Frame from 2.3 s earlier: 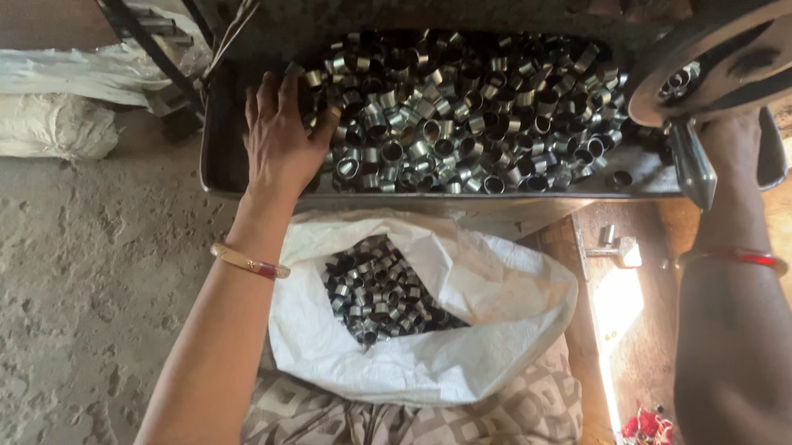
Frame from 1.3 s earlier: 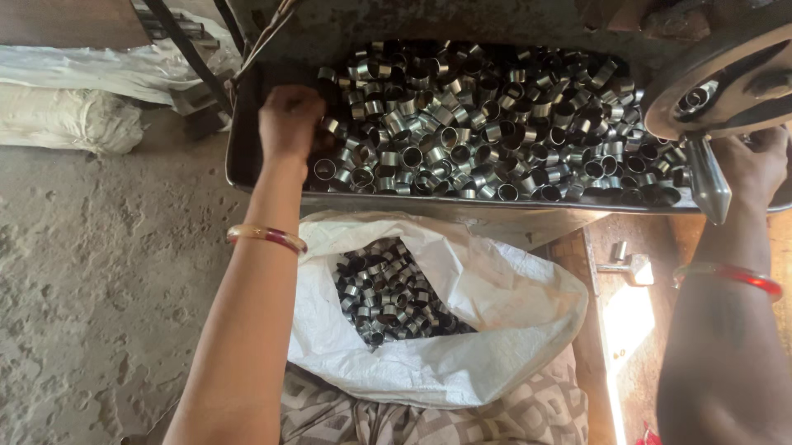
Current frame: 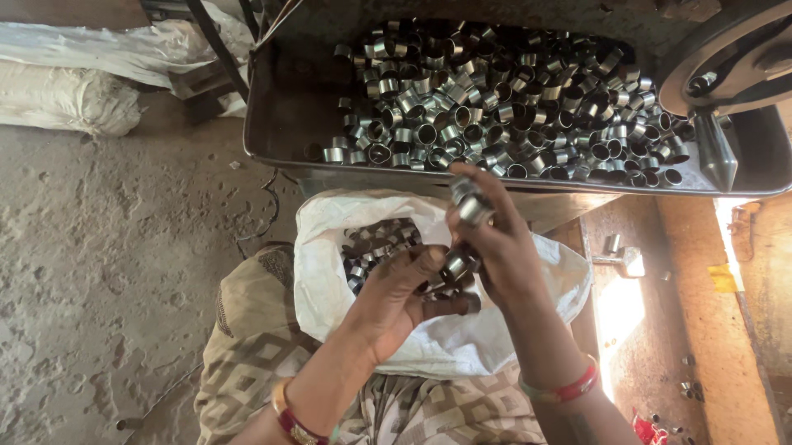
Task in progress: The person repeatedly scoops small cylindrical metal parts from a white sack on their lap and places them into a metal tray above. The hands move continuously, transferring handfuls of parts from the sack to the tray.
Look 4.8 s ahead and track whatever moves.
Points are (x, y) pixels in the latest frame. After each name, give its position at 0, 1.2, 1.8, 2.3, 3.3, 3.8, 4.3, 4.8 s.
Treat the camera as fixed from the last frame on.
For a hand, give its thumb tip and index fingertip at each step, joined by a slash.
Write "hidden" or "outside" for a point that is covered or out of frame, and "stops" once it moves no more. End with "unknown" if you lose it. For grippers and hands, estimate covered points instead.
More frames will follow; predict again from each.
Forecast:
handful of metal rings: (443, 284) (417, 295) (431, 298) (432, 300) (412, 276) hidden hidden hidden
handful of metal rings: (468, 213) (433, 275) (460, 279) (481, 271) (472, 281) (469, 285) (563, 231) (519, 265)
single metal ring: hidden (512, 290) hidden hidden (477, 265) stops
handful of metal rings: hidden hidden hidden hidden hidden hidden (358, 146) (340, 132)
left hand: (435, 252)/(450, 255) (397, 257)/(429, 266) (418, 270)/(440, 272) (423, 278)/(436, 271) (402, 268)/(396, 256) (441, 242)/(433, 215) (356, 170)/(336, 136) (341, 136)/(345, 113)
right hand: (450, 219)/(461, 170) (417, 305)/(421, 254) (448, 302)/(451, 261) (486, 279)/(477, 255) (449, 290)/(425, 290) (481, 261)/(463, 262) (567, 205)/(556, 193) (535, 240)/(508, 244)

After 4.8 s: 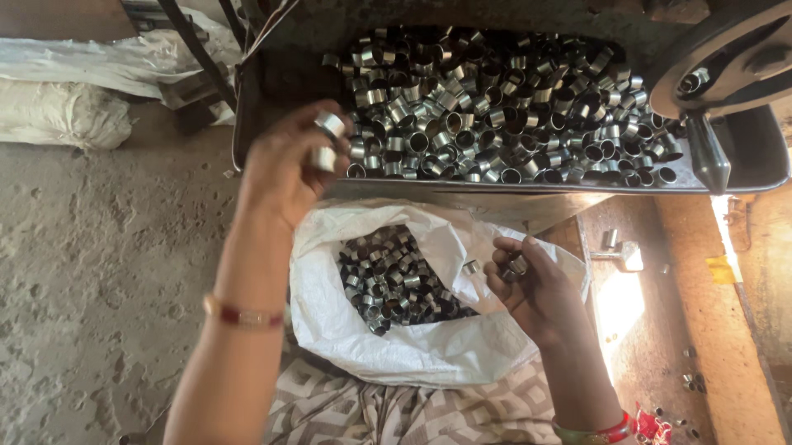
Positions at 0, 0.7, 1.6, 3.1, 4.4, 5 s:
handful of metal rings: (325, 141) (406, 288) hidden hidden hidden hidden
handful of metal rings: hidden hidden (328, 129) (429, 298) (415, 311) (402, 284)
handful of metal rings: hidden hidden hidden hidden (493, 225) (491, 257)
left hand: (327, 145)/(331, 121) (395, 268)/(417, 253) (330, 148)/(327, 125) (419, 287)/(429, 269) (405, 267)/(438, 268) (402, 276)/(408, 257)
right hand: (528, 240)/(501, 245) (540, 216)/(538, 187) (614, 155)/(624, 146) (457, 285)/(454, 276) (502, 221)/(491, 214) (497, 251)/(486, 236)

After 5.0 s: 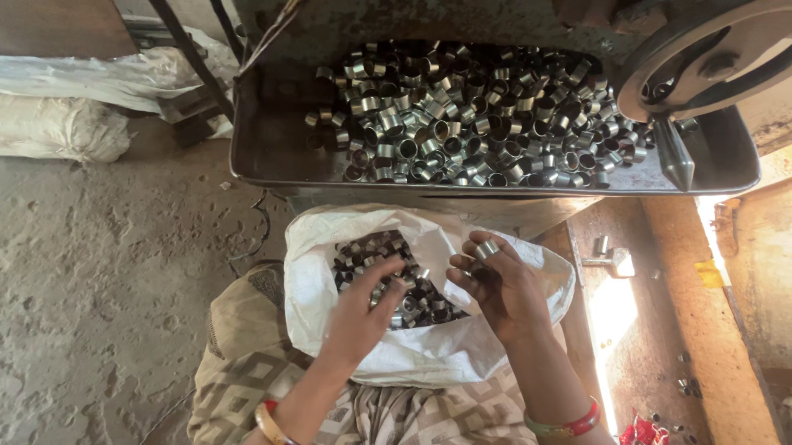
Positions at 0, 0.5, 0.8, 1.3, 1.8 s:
handful of metal rings: (483, 258) (471, 281) (452, 294) (457, 303) (460, 279)
handful of metal rings: hidden (354, 133) (356, 145) (322, 118) (405, 302)
left hand: (396, 277)/(402, 259) (375, 161)/(339, 106) (367, 170)/(352, 127) (308, 105)/(325, 99) (397, 264)/(423, 276)
right hand: (488, 252)/(478, 238) (485, 270)/(470, 265) (465, 279)/(451, 278) (463, 290)/(452, 284) (461, 281)/(456, 252)

